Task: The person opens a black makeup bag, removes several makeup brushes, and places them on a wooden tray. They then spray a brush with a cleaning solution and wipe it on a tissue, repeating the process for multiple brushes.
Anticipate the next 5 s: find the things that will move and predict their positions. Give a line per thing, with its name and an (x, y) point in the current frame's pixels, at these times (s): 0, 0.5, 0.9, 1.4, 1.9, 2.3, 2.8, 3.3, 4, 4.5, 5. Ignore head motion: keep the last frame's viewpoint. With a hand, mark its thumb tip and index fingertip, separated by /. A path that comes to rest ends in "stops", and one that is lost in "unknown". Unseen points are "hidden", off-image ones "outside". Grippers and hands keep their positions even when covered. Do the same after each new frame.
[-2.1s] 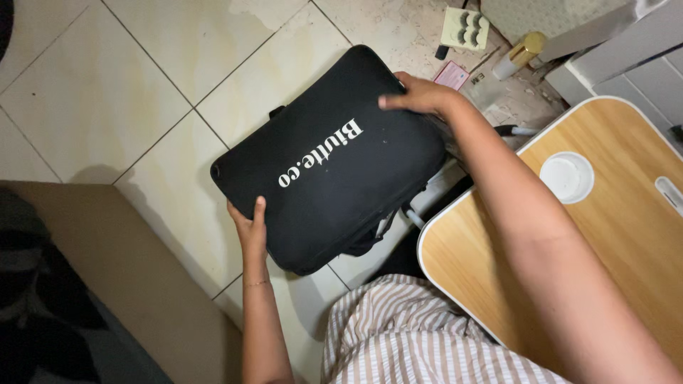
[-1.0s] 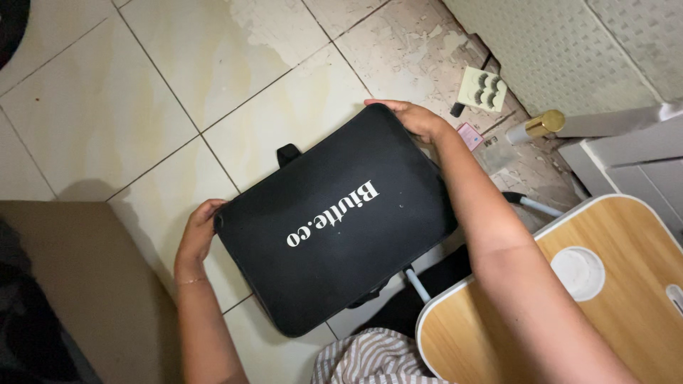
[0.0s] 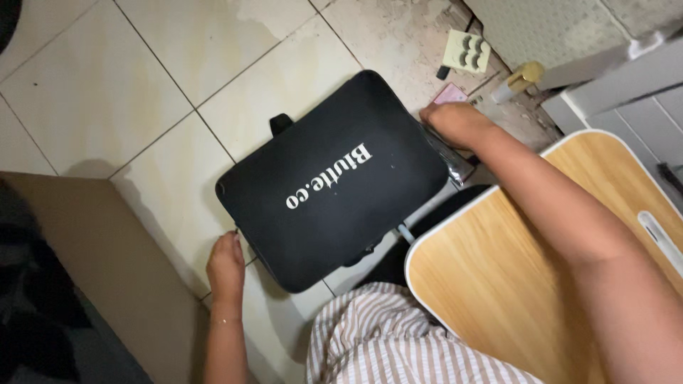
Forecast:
black Biutte.co makeup bag: (332, 181) (334, 192) (323, 181) (299, 137) (303, 144) (301, 130) (300, 127) (307, 128) (300, 124) (303, 126) (313, 143)
left hand: (236, 237)/(234, 234) (313, 308)/(309, 310) (328, 265)/(326, 273) (297, 212)/(295, 218) (351, 204)/(350, 197) (331, 200)/(324, 197) (347, 188)/(346, 193) (246, 233)/(243, 235) (206, 178)/(185, 154) (273, 215)/(243, 177) (288, 243)/(268, 215)
right hand: (434, 124)/(431, 122) (462, 189)/(461, 181) (444, 169)/(450, 166) (424, 142)/(423, 139) (358, 195)/(362, 192) (385, 174)/(402, 168) (377, 166)/(383, 173) (432, 146)/(437, 142) (415, 98)/(412, 115) (396, 122)/(411, 114) (415, 121)/(422, 125)

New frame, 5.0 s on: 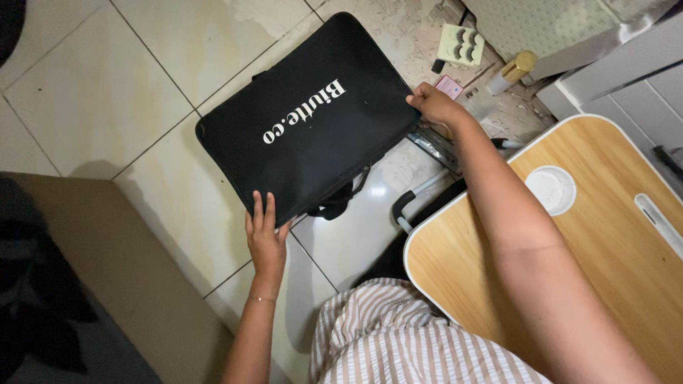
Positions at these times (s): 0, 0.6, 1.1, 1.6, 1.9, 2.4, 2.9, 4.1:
black Biutte.co makeup bag: (308, 119) (304, 111) (304, 113) (302, 113) (304, 117) (296, 128) stops
black hair comb: (438, 65) (438, 65) (438, 65) (438, 65) (438, 65) outside (417, 35) (460, 95)
left hand: (291, 219)/(270, 190) (364, 168)/(360, 159) (352, 173)/(351, 172) (252, 226)/(247, 230) (223, 182)/(218, 181) (398, 69)/(390, 56) (396, 69)/(386, 67) (357, 163)/(352, 128)
right hand: (407, 99)/(413, 103) (367, 160)/(368, 157) (383, 154)/(384, 154) (427, 99)/(425, 95) (416, 79)/(415, 75) (426, 66)/(426, 69) (412, 83)/(421, 84) (510, 80)/(499, 77)

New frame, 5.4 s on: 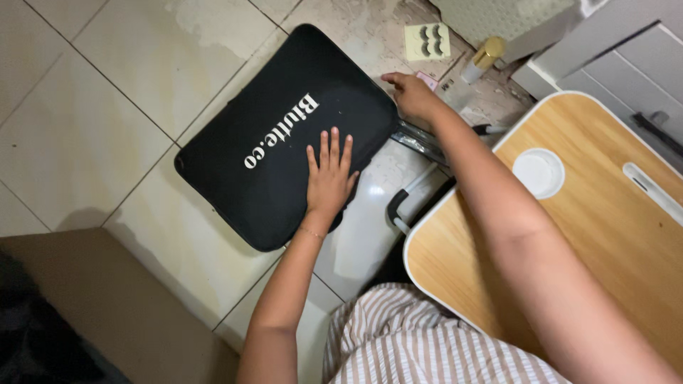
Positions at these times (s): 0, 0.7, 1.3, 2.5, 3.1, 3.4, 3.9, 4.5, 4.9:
left hand: (357, 174)/(349, 136) (360, 170)/(348, 138) (259, 180)/(249, 158) (275, 250)/(275, 255) (238, 236)/(237, 229) (237, 215)/(225, 201) (198, 203)/(201, 199) (305, 162)/(274, 140) (349, 170)/(335, 134)
right hand: (394, 91)/(382, 80) (405, 107)/(405, 105) (351, 190)/(350, 189) (302, 239)/(304, 238) (310, 244)/(321, 230) (360, 142)/(364, 138) (379, 124)/(377, 109) (400, 94)/(397, 94) (406, 105)/(387, 92)

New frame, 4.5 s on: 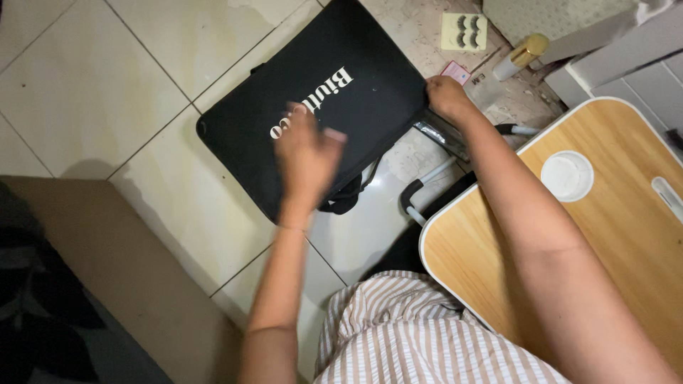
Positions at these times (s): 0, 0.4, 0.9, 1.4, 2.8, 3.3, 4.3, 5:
black Biutte.co makeup bag: (313, 112) (309, 114) (309, 119) (316, 119) (318, 146) (313, 144) (324, 158) (314, 146)
left hand: (327, 141)/(297, 115) (369, 156)/(361, 117) (369, 154)/(362, 122) (364, 157)/(364, 131) (280, 59)/(238, 56) (180, 137)/(194, 126) (223, 185)/(215, 168) (210, 160)/(190, 145)
right hand: (430, 87)/(425, 86) (433, 99)/(416, 83) (413, 87)/(406, 85) (427, 84)/(425, 84) (371, 50)/outside (383, 42)/(399, 12) (390, 34)/(400, 22) (347, 81)/(350, 82)

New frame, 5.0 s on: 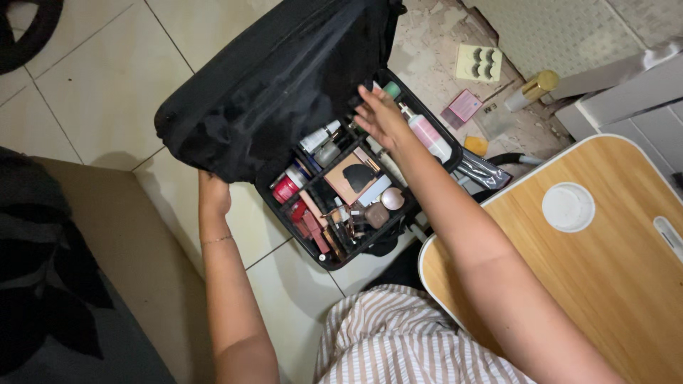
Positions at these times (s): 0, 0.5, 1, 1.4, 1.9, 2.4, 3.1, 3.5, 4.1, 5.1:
black Biutte.co makeup bag: (326, 149) (324, 159) (304, 155) (305, 155) (304, 158) (310, 157) (322, 142) (315, 136) (313, 138) (319, 137)
left hand: (227, 154)/(209, 140) (229, 163)/(218, 147) (240, 177)/(230, 156) (243, 177)/(243, 166) (248, 182)/(244, 164) (235, 169)/(156, 128) (185, 140)/(162, 129) (167, 139)/(149, 131) (167, 138)/(148, 129) (194, 153)/(167, 142)
right hand: (361, 90)/(365, 92) (401, 83)/(365, 78) (244, 24)/(239, 11) (276, 108)/(217, 51) (236, 56)/(228, 30) (247, 47)/(290, 60) (406, 117)/(412, 109) (430, 168)/(437, 151) (423, 126)/(425, 122) (388, 19)/(386, 16)

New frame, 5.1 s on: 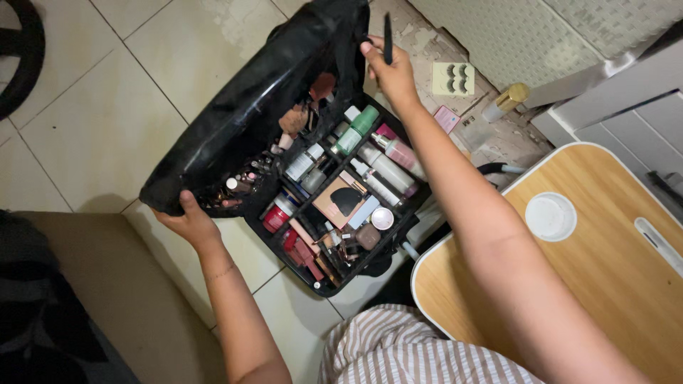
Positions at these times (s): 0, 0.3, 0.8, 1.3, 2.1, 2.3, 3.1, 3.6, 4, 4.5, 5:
black Biutte.co makeup bag: (307, 165) (305, 167) (296, 169) (269, 157) (277, 155) (277, 155) (280, 156) (278, 158) (279, 155) (281, 154) (308, 165)
left hand: (186, 192)/(159, 183) (178, 193)/(138, 195) (359, 58)/(358, 53) (345, 36)/(348, 34) (343, 37)/(349, 36) (343, 37)/(349, 36) (346, 40)/(351, 36) (344, 41)/(349, 37) (345, 39)/(351, 34) (351, 41)/(351, 37) (391, 73)/(390, 69)
right hand: (364, 50)/(362, 46) (374, 47)/(367, 56) (369, 50)/(368, 63) (434, 69)/(422, 58) (499, 124)/(489, 134) (498, 125)/(491, 134) (517, 101)/(509, 96) (521, 103)/(512, 95) (490, 120)/(484, 107) (473, 77)/(472, 68) (417, 95)/(417, 84)

